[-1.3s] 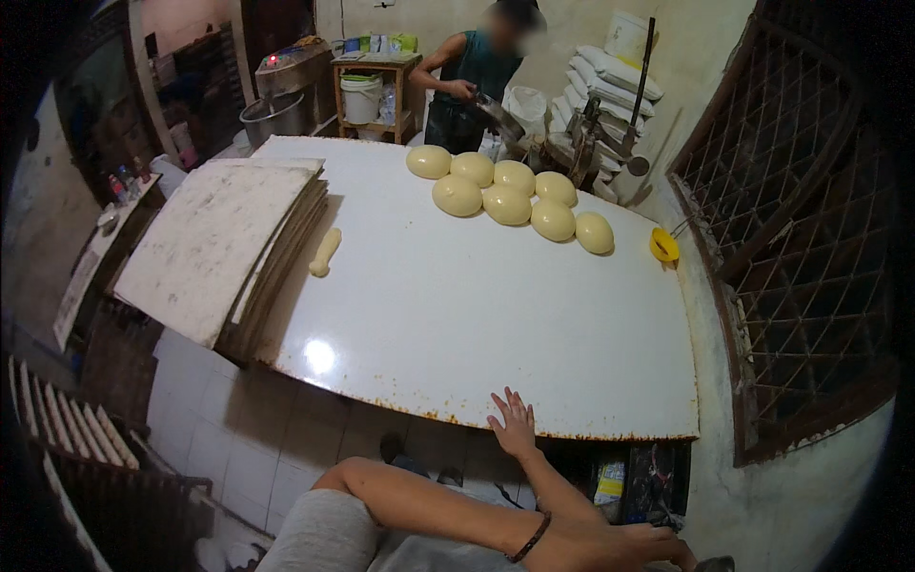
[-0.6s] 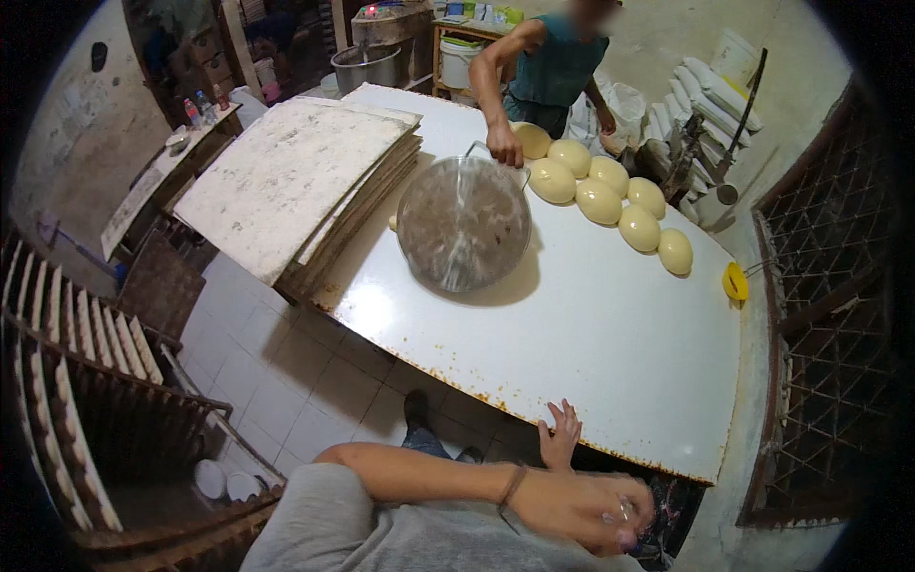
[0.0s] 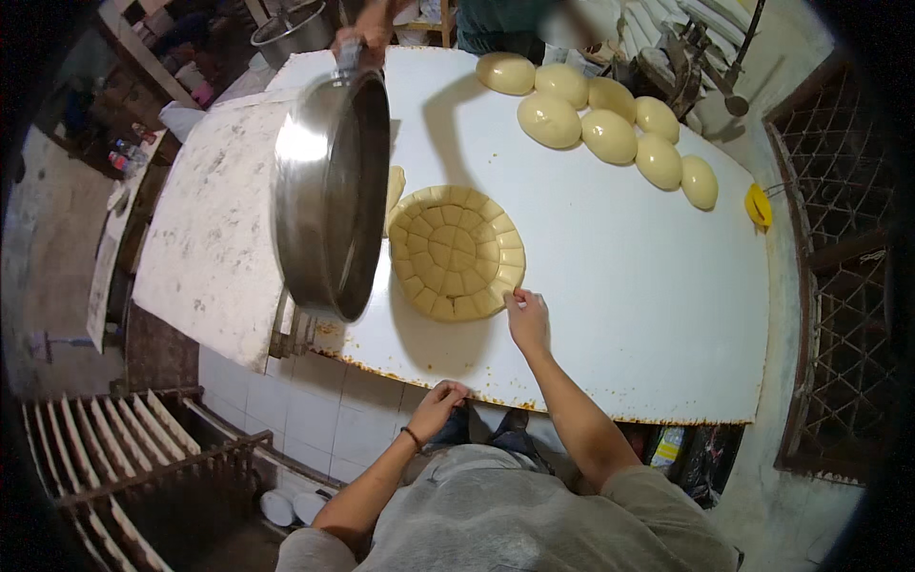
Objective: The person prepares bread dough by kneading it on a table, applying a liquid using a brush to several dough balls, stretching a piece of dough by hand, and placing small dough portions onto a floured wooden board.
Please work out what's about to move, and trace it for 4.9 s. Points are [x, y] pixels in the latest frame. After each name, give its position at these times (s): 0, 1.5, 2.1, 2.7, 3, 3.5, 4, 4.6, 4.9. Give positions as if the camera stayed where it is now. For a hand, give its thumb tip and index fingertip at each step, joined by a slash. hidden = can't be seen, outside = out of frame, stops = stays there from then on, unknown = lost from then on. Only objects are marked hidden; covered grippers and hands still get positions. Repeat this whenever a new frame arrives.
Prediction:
small dough ball: hidden [462, 361] [477, 368] [474, 369] [489, 357] [488, 329] [464, 364] [496, 342] [421, 372]
small dough ball: hidden [580, 379] [571, 397] [577, 394] [567, 380] [592, 351] [579, 380] [593, 369] [554, 388]
left hand: [458, 390]/[463, 393] [474, 359]/[475, 335] [498, 368]/[506, 355] [485, 363]/[495, 352] [500, 351]/[507, 339] [504, 338]/[506, 327] [488, 356]/[490, 348] [497, 348]/[499, 339] [420, 373]/[422, 363]
right hand: [504, 304]/[517, 296] [567, 362]/[579, 343] [556, 381]/[562, 365] [559, 377]/[564, 364] [556, 370]/[560, 358] [570, 355]/[575, 344] [571, 372]/[574, 360] [575, 363]/[581, 351] [538, 392]/[544, 378]

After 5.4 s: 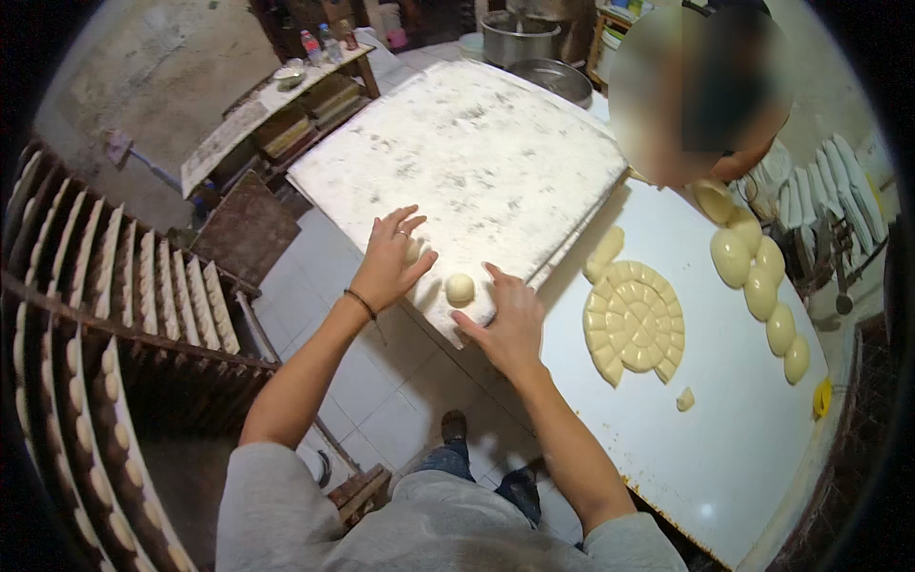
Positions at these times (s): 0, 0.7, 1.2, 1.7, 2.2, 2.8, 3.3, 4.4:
small dough ball: [685, 400] [663, 447] [662, 480] [678, 450] [660, 484] [659, 461] [673, 468] [661, 476]
small dough ball: hidden [597, 402] [601, 426] [646, 406] [590, 424] [625, 419] [597, 407] [588, 423]
left hand: [432, 261]/[427, 228] [601, 425]/[589, 423] [601, 434]/[611, 427] [637, 426]/[651, 417] [601, 432]/[608, 428] [626, 420]/[631, 409] [609, 414]/[617, 405] [602, 420]/[600, 406]
right hand: [472, 317]/[496, 278] [646, 446]/[659, 437] [650, 475]/[664, 463] [658, 448]/[670, 438] [650, 471]/[660, 461] [653, 454]/[661, 445] [664, 458]/[673, 450] [668, 470]/[669, 463]

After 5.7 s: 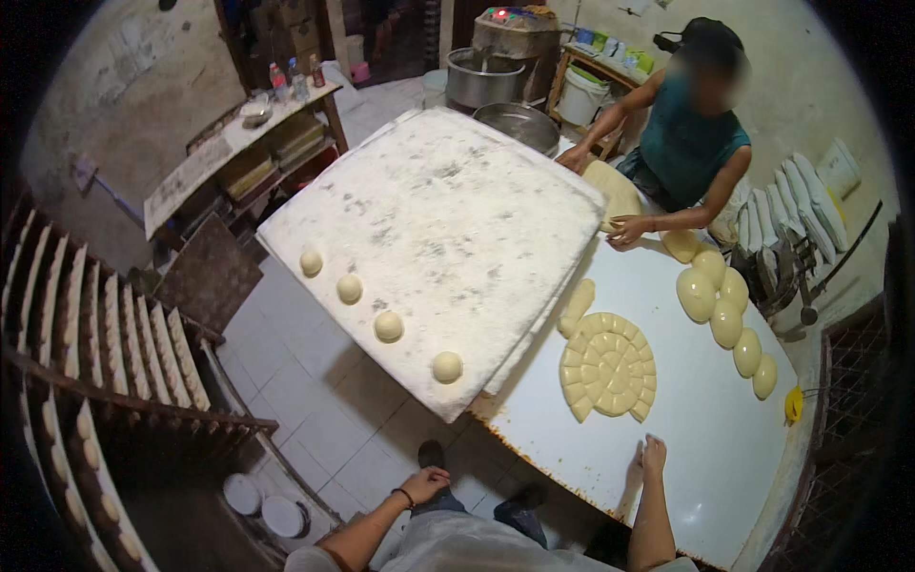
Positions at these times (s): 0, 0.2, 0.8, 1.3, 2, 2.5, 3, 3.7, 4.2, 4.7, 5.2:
small dough ball: hidden hidden [601, 464] [557, 446] [560, 449] [559, 453] [588, 456] [568, 468] [578, 440] [579, 463] [584, 445]
small dough ball: hidden hidden [608, 459] [636, 449] [642, 479] [644, 497] [628, 489] [624, 504] [650, 487] [627, 497] [647, 480]
small dough ball: hidden hidden [614, 449] [644, 449] stops
left hand: [426, 482]/[426, 479] [458, 483]/[454, 478] [602, 471]/[590, 456] [551, 447]/[548, 433] [564, 448]/[566, 440] [565, 450]/[568, 441] [585, 461]/[592, 453] [570, 470]/[581, 461] [584, 448]/[589, 441] stops
right hand: [625, 425]/[625, 427] [626, 395]/[625, 393] [610, 450]/[615, 444] [625, 462]/[634, 455] [630, 481]/[642, 462] [632, 491]/[650, 479] [623, 486]/[631, 475] [620, 495]/[628, 485] [635, 482]/[643, 472] [620, 490]/[626, 480] [635, 480]/[639, 473]

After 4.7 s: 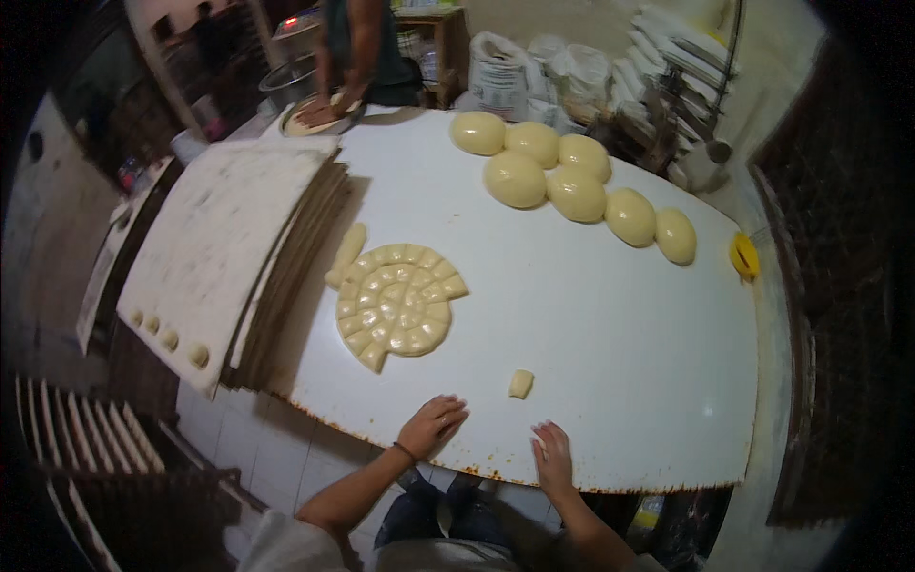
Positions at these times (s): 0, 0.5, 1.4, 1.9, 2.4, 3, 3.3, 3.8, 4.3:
small dough ball: [442, 418] [438, 394] [128, 286] [120, 292] stops
small dough ball: [548, 448] [569, 421] [278, 345] [128, 295] stops
small dough ball: [522, 383] [522, 383] [522, 383] [522, 383] [522, 383] [522, 383] [514, 377] [533, 454] [542, 414]
small dough ball: hidden hidden hidden hidden hidden hidden hidden [400, 416] [464, 386]
left hand: [456, 412]/[460, 402] [452, 404]/[452, 397] [133, 290]/[121, 280] [147, 380]/[149, 375] [145, 318]/[139, 298] [157, 337]/[156, 321] [338, 404]/[348, 399] [405, 421]/[389, 416] [472, 407]/[480, 389]
right hand: [537, 440]/[543, 426] [554, 423]/[560, 413] [282, 360]/[294, 331] [131, 304]/[133, 283] [156, 339]/[152, 312] [226, 312]/[232, 289] [508, 390]/[526, 372] [527, 446]/[535, 436] [521, 416]/[533, 398]

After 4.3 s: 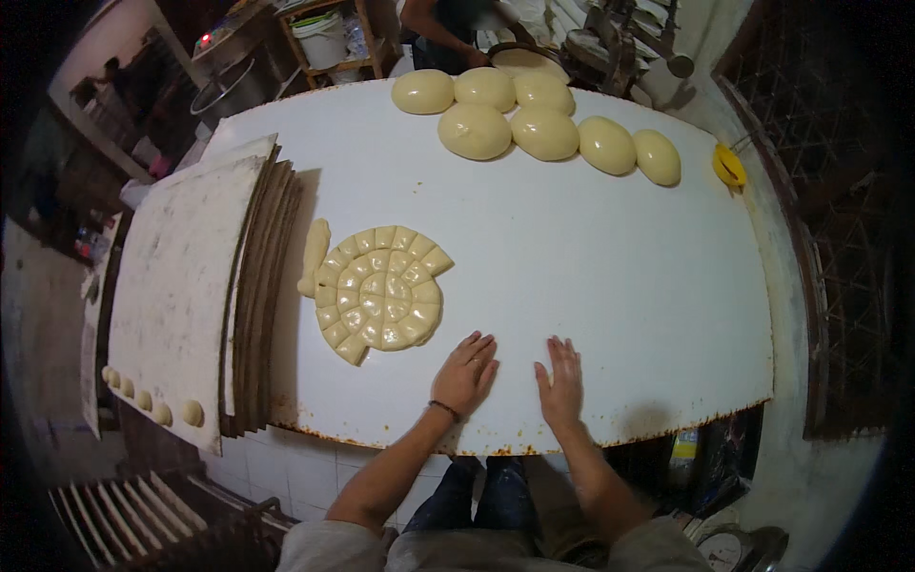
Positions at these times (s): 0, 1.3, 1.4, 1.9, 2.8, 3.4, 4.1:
small dough ball: [559, 375] [586, 394] [541, 401] [583, 397] [564, 387] [186, 339] [198, 340]
small dough ball: [470, 366] [453, 389] [469, 398] [436, 408] [457, 396] [168, 347] [172, 348]
left hand: [484, 385]/[487, 364] [470, 394]/[476, 379] [485, 397]/[488, 383] [454, 408]/[461, 396] [478, 394]/[477, 384] [181, 353]/[177, 334] [213, 450]/[199, 421]
right hand: [537, 380]/[545, 359] [552, 381]/[556, 366] [524, 400]/[524, 385] [571, 396]/[577, 379] [552, 384]/[558, 369] [195, 357]/[188, 320] [492, 331]/[496, 331]

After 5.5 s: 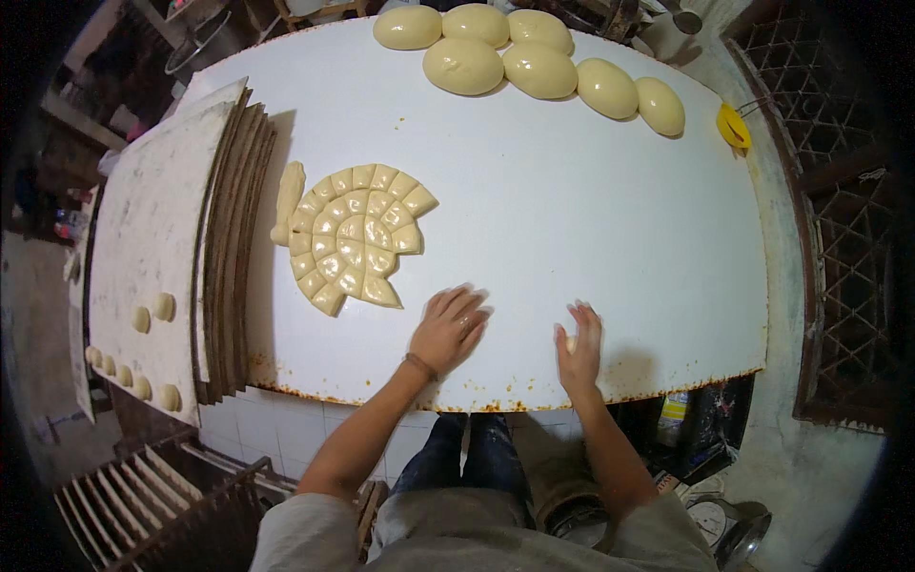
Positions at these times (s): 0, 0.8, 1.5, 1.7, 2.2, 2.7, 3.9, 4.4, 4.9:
small dough ball: [456, 320] [471, 345] [464, 346] [436, 350] [454, 353] [392, 358] [291, 364] [117, 296] [80, 335]
small dough ball: [575, 343] [552, 349] [549, 355] [587, 359] [560, 366] [591, 358] [575, 371] [152, 317] [99, 327]
left hand: [480, 328]/[480, 311] [484, 354]/[492, 337] [477, 351]/[482, 332] [452, 355]/[457, 341] [466, 354]/[469, 343] [409, 363]/[409, 350] [304, 375]/[301, 341] [125, 302]/[110, 286] [170, 438]/[182, 413]
right hand: [558, 332]/[566, 311] [527, 340]/[534, 321] [531, 347]/[537, 331] [568, 347]/[577, 332] [540, 357]/[545, 343] [575, 349]/[585, 333] [573, 366]/[576, 348] [182, 320]/[180, 286] [176, 244]/[175, 214]

